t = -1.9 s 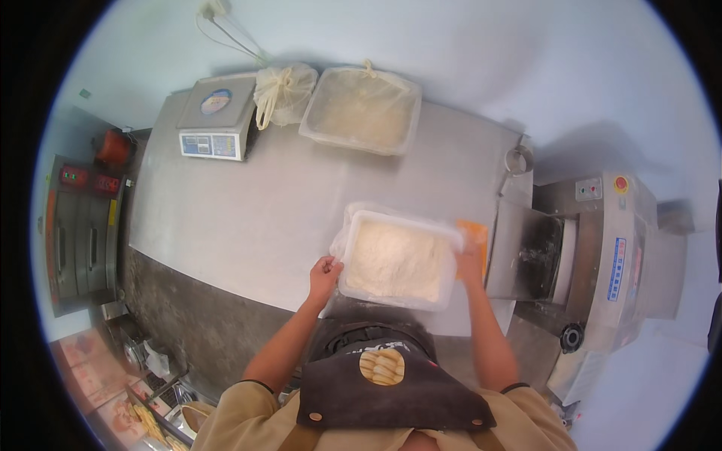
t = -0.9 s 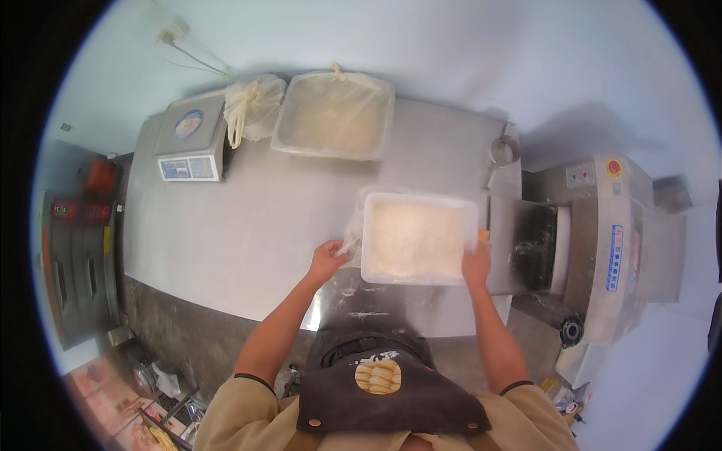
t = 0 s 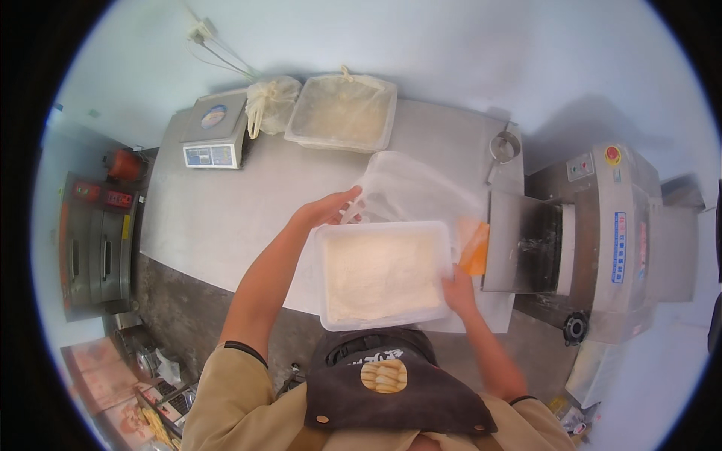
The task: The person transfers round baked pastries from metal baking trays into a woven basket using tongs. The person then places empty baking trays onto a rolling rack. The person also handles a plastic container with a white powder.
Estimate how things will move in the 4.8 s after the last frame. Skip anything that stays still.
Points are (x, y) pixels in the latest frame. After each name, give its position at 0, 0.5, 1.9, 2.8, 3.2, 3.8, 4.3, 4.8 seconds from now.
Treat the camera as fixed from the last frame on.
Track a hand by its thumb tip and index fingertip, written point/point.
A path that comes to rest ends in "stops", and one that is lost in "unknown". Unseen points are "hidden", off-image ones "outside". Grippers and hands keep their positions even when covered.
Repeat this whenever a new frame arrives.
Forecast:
white plastic container of flour: (386, 274) (380, 287) (395, 308) (396, 296) (395, 296) (392, 294) (380, 303) (375, 275)
clear plastic bag: (415, 192) (384, 207) (391, 222) (425, 220) (429, 230) (425, 237) (382, 242) (371, 222)
left hand: (359, 187)/(364, 207) (326, 270)/(331, 254) (346, 282)/(354, 268) (349, 267)/(359, 259) (345, 269)/(352, 257) (348, 272)/(354, 260) (350, 268)/(353, 260) (325, 260)/(333, 249)
right hand: (444, 274)/(444, 269) (428, 279)/(430, 277) (448, 208)/(445, 204) (482, 260)/(484, 248) (469, 279)/(466, 279) (423, 266)/(432, 255) (342, 278)/(341, 276) (470, 256)/(469, 248)

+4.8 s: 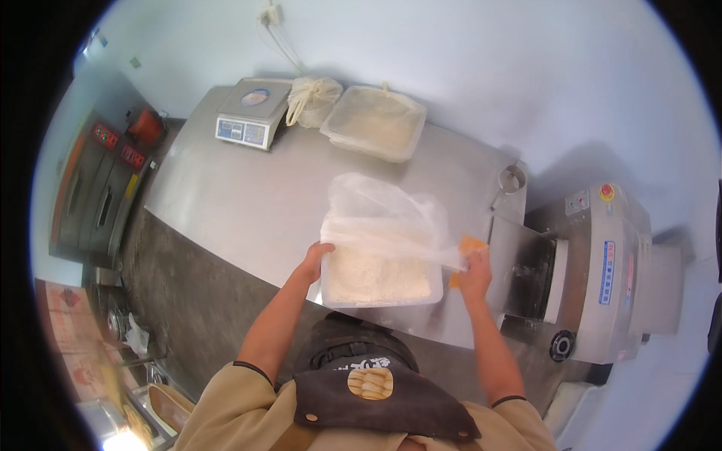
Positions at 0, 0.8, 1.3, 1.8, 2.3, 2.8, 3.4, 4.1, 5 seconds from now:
white plastic container of flour: (381, 264) (409, 236) (429, 244) (469, 218) (468, 164) (468, 149) (424, 156) hidden hidden
clear plastic bag: (386, 218) (418, 210) (428, 219) (459, 240) (456, 184) (459, 168) (421, 177) hidden hidden
left hand: (333, 248)/(341, 242) (350, 227)/(360, 224) (368, 234)/(371, 233) (379, 298)/(376, 299) (362, 259)/(364, 254) (318, 283)/(319, 278) (291, 275)/(308, 275) (131, 298)/(144, 282) (177, 350)/(184, 353)
right hand: (468, 268)/(469, 259) (436, 319)/(443, 317) (413, 282)/(402, 275) (445, 240)/(436, 237) (455, 178)/(439, 176) (452, 177)/(449, 181) (335, 266)/(339, 245) (152, 297)/(153, 290) (112, 323)/(116, 325)

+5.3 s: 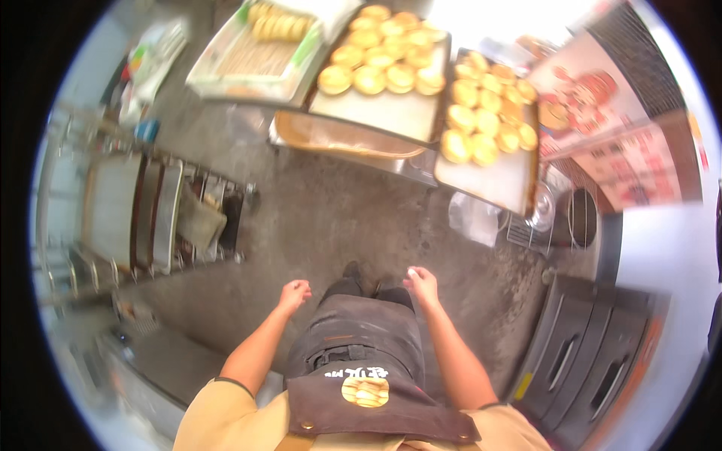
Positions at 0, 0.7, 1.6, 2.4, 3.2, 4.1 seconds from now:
metal tongs: hidden (428, 162) (406, 225) (319, 133) (320, 129) (337, 94)
left hand: (306, 283)/(308, 284) (416, 392)/(419, 392) (354, 317)/(356, 317) (328, 159)/(326, 172) (260, 129)/(267, 148) (197, 130)/(198, 134)
right hand: (411, 270)/(409, 268) (432, 167)/(439, 162) (399, 252)/(401, 259) (305, 173)/(305, 179) (316, 133)/(304, 149) (329, 103)/(322, 114)

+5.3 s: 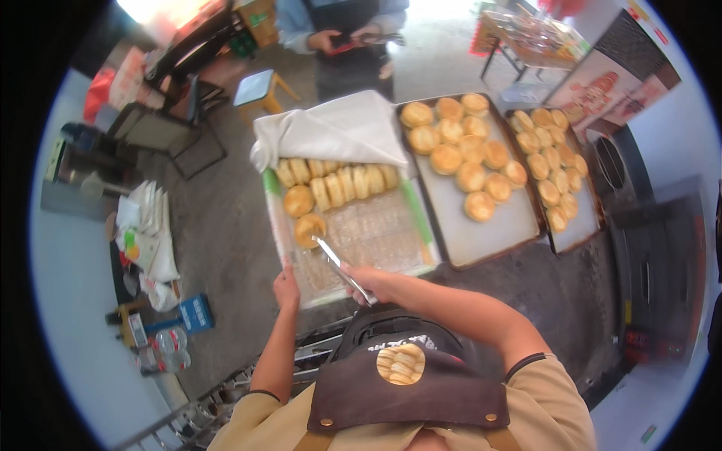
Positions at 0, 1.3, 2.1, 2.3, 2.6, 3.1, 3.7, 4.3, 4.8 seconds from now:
metal tongs: (342, 269) (411, 247) (433, 157) (426, 140) (434, 147) (393, 254) (461, 273) (478, 209) (466, 201)
round golden pastry: (446, 159) (384, 220) (389, 210) stops
round golden pastry: (423, 139) (423, 139) (423, 139) (418, 136) (425, 144) (380, 253) (373, 244) stops
round golden pastry: (416, 115) (416, 115) (416, 115) (414, 113) (416, 116) (351, 232) (339, 225) stops
right hand: (343, 264)/(346, 285) (423, 252)/(419, 270) (434, 167)/(431, 181) (425, 150)/(422, 161) (435, 163)/(431, 173) (407, 261)/(411, 277) (488, 287)/(484, 304) (481, 225)/(474, 234) (474, 233)/(469, 241)

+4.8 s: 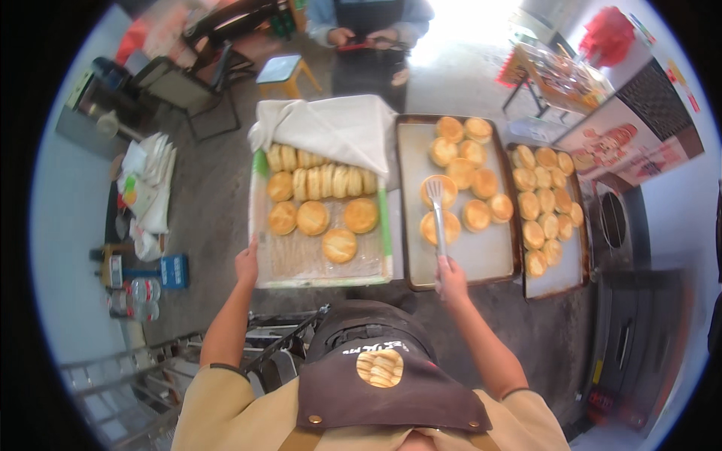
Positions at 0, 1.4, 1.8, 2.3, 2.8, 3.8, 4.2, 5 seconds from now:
metal tongs: (440, 223) (458, 228) (446, 159) (449, 161) (394, 270) (356, 315) (417, 280) (481, 287)
round golden pastry: (438, 192) (281, 248) stops
round golden pastry: (440, 228) (310, 260) stops
round golden pastry: (449, 129) (449, 129) (449, 128) (450, 127) (366, 228) (365, 242) stops
round golden pastry: (443, 151) (443, 151) (440, 145) (442, 152) (378, 261) (366, 267) stops
left hand: (254, 238)/(255, 259) (248, 241)/(251, 251) (248, 244)/(252, 254) (251, 244)/(253, 251) (253, 242)/(257, 250) (254, 240)/(258, 252) (234, 251)/(243, 259) (429, 346)/(433, 347)
right hand: (441, 257)/(435, 263) (467, 239)/(462, 252) (442, 165)/(436, 175) (448, 178)/(442, 183) (409, 289)/(401, 298) (378, 329)/(362, 341) (438, 316)/(429, 322) (498, 320)/(491, 317)

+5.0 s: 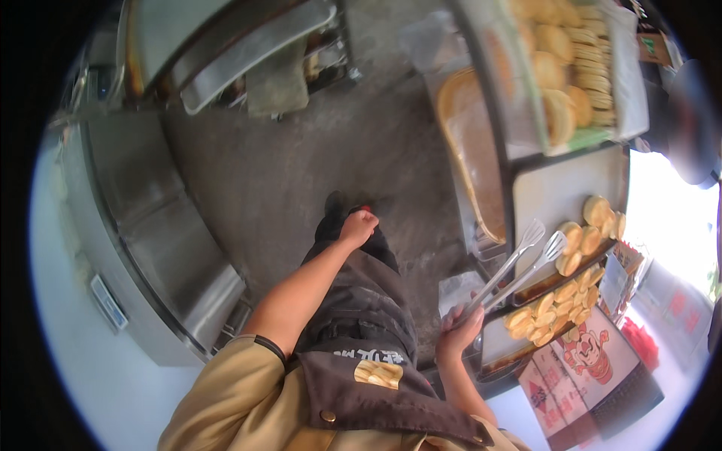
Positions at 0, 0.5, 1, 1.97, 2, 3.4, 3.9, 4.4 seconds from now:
metal tongs: (513, 271) (452, 289) (436, 315) (549, 255) (553, 250) (553, 238) (432, 200) (471, 296)
woven basket: (474, 152) (474, 152) (465, 153) (427, 225) (430, 225) (404, 238) (405, 256) (406, 243)
round golden pastry: hidden hidden hidden (575, 237) (577, 233) (560, 220) (422, 185) (433, 197)
round golden pastry: (598, 213) (598, 213) (598, 213) (598, 213) (598, 213) (589, 190) (414, 156) (413, 162)
left hand: (376, 218)/(373, 222) (407, 203)/(402, 203) (466, 170)/(461, 172) (344, 234)/(337, 224) (345, 234)/(337, 224) (320, 252)/(316, 243) (319, 260)/(313, 252) (315, 257)/(309, 246)
right hand: (481, 307)/(471, 294) (423, 326)/(424, 318) (418, 345)/(423, 342) (539, 265)/(524, 262) (544, 259)/(529, 256) (537, 263)/(517, 260) (429, 216)/(421, 229) (467, 324)/(448, 327)

